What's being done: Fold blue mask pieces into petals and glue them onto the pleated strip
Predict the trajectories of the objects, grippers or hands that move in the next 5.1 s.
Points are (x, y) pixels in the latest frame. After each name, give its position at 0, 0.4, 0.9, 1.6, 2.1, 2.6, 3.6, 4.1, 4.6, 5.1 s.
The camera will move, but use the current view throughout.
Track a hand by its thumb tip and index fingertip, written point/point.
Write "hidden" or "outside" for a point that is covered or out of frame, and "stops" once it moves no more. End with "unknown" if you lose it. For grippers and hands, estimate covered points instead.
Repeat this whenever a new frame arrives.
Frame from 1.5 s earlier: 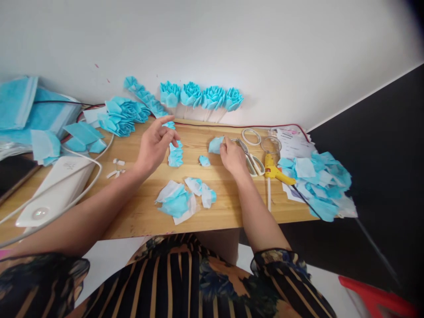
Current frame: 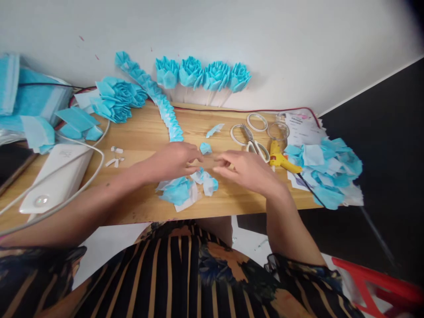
small folded blue petal: (205, 148) (205, 148) (205, 148) (205, 148) (205, 148) (205, 148) (204, 148) (205, 140) (200, 141) (185, 129)
white and blue mask scrap: (209, 184) (214, 168) (202, 150) (204, 158) (220, 172) stops
white and blue mask scrap: (197, 177) (197, 177) (197, 177) (197, 177) (197, 174) (198, 168) (202, 166) stops
left hand: (197, 166)/(202, 164) (209, 159)/(208, 163) (201, 149)/(190, 155) (199, 152)/(194, 162) (193, 168)/(195, 163) (195, 152)/(186, 164) (199, 157)/(193, 163) (205, 140)/(195, 151) (199, 143)/(190, 151) (183, 136)/(180, 143)
right hand: (213, 167)/(216, 167) (219, 165)/(219, 167) (217, 146)/(212, 130) (218, 153)/(216, 136) (219, 165)/(220, 157) (209, 163)/(209, 154) (211, 151)/(205, 140) (210, 146)/(208, 127) (208, 144)/(206, 127) (209, 135)/(206, 123)

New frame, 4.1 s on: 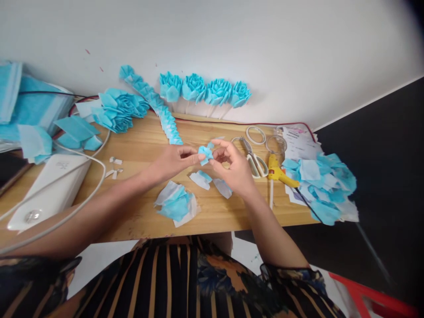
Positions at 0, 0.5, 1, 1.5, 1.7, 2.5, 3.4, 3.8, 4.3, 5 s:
small folded blue petal: (205, 155) (200, 156) (186, 145) (182, 164) (178, 167) (201, 159) (202, 167) (190, 161) stops
left hand: (205, 157)/(195, 165) (199, 159)/(190, 166) (184, 152)/(180, 158) (176, 164)/(176, 172) (155, 167)/(162, 162) (113, 259)/(136, 258) (195, 169)/(194, 166) (183, 158)/(181, 165) (184, 161)/(175, 174) (186, 164)/(179, 174)
right hand: (210, 161)/(209, 142) (208, 160)/(207, 142) (210, 151)/(207, 138) (185, 164)/(169, 158) (185, 174)/(175, 181) (204, 167)/(197, 174) (208, 168)/(216, 161) (198, 165)/(196, 161) (195, 159)/(198, 166) (197, 159)/(198, 166)

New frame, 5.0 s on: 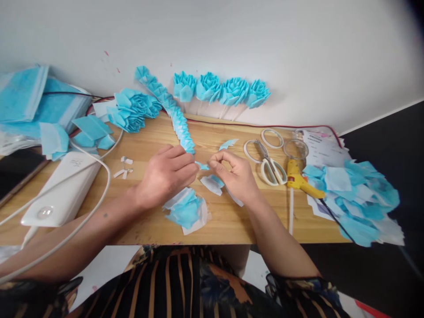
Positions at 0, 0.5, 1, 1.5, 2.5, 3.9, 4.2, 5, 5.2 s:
small folded blue petal: (203, 166) (203, 165) (205, 165) (198, 156) (224, 161) (221, 168) stops
yellow hot glue gun: (297, 180) (297, 180) (297, 180) (297, 180) (297, 180) (294, 175) (330, 170) (241, 169) (236, 168)
left hand: (199, 166)/(191, 176) (193, 162)/(192, 168) (195, 166)/(193, 171) (189, 156)/(186, 159) (191, 165)/(196, 168) (191, 166)/(187, 174) (193, 166)/(194, 167) (191, 165)/(194, 169) (191, 165)/(192, 170)
right hand: (210, 161)/(211, 169) (208, 172)/(204, 146) (210, 166)/(203, 148) (211, 160)/(210, 135) (232, 158)/(229, 140) (302, 186)/(297, 164) (316, 180)/(340, 160) (232, 173)/(226, 167) (226, 172)/(221, 171)

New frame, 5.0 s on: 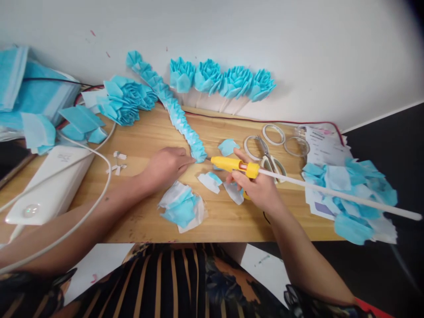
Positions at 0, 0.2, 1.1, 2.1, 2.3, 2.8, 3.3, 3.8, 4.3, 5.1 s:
small folded blue petal: (216, 167) (216, 167) (216, 167) (216, 167) (216, 167) (219, 166) (206, 164) (202, 162) stops
yellow hot glue gun: (240, 167) (234, 165) (229, 164) (290, 180) (297, 182) stops
right hand: (230, 171)/(224, 164) (224, 170)/(219, 169) (221, 168)/(223, 149) (274, 170)/(266, 163) (239, 165)/(233, 166) (226, 162)/(224, 165) (213, 158)/(212, 162) (210, 157)/(208, 160) (208, 158)/(208, 161) (212, 159)/(199, 145)

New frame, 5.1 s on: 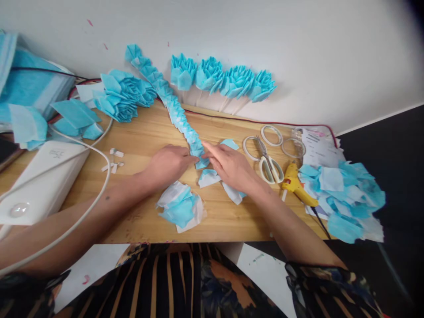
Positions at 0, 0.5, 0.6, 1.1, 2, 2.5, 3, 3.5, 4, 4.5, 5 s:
blue mask piece: (229, 144) (229, 144) (229, 144) (229, 144) (229, 144) (229, 144) (229, 144) (226, 147) (227, 174) (223, 175) (222, 173)
white and blue mask scrap: (234, 193) (234, 193) (234, 193) (234, 193) (234, 192) (224, 191) (207, 198) hidden hidden hidden hidden
white and blue mask scrap: (209, 178) (209, 178) (209, 178) (209, 178) (209, 178) (209, 178) (189, 179) (191, 174) (156, 153) (155, 157) hidden
pile of blue and white mask layers: (180, 206) (180, 206) (180, 206) (180, 206) (180, 206) (180, 206) (184, 210) (191, 201) (160, 179) (158, 186) (158, 186)
left hand: (189, 160)/(195, 162) (185, 159)/(194, 162) (186, 159)/(195, 162) (187, 159)/(194, 161) (188, 151)/(185, 157) (203, 175)/(202, 174) (182, 248)/(204, 227) (195, 225)/(207, 211) (171, 187)/(178, 177) (173, 155)/(183, 143) (184, 156)/(189, 168)
right hand: (212, 158)/(199, 144) (209, 161)/(195, 145) (209, 160)/(196, 144) (209, 160)/(196, 143) (246, 185)/(239, 173) (214, 202)/(217, 172) (211, 194)/(199, 168) (227, 145)/(223, 131) (221, 175)/(217, 171) (233, 173)/(224, 157) (236, 165)/(230, 156)

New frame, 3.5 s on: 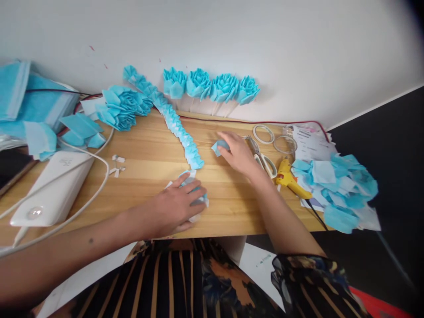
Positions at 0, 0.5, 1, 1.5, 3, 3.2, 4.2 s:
blue mask piece: (220, 148) (221, 172) (215, 173) (217, 172) (215, 155) (236, 158) (189, 157)
white and blue mask scrap: (188, 174) (154, 156) (153, 160) hidden hidden hidden hidden
pile of blue and white mask layers: (189, 200) (159, 180) (157, 186) stops
left hand: (194, 222)/(204, 208) (169, 187)/(175, 177) (168, 156)/(177, 146) (177, 157)/(183, 167) (179, 149)/(183, 153) (177, 147)/(182, 153) (182, 154)/(184, 159)
right hand: (220, 146)/(216, 133) (216, 174)/(212, 170) (223, 170)/(215, 156) (229, 163)/(223, 155) (220, 162)/(219, 139) (238, 164)/(240, 144) (192, 167)/(186, 136)

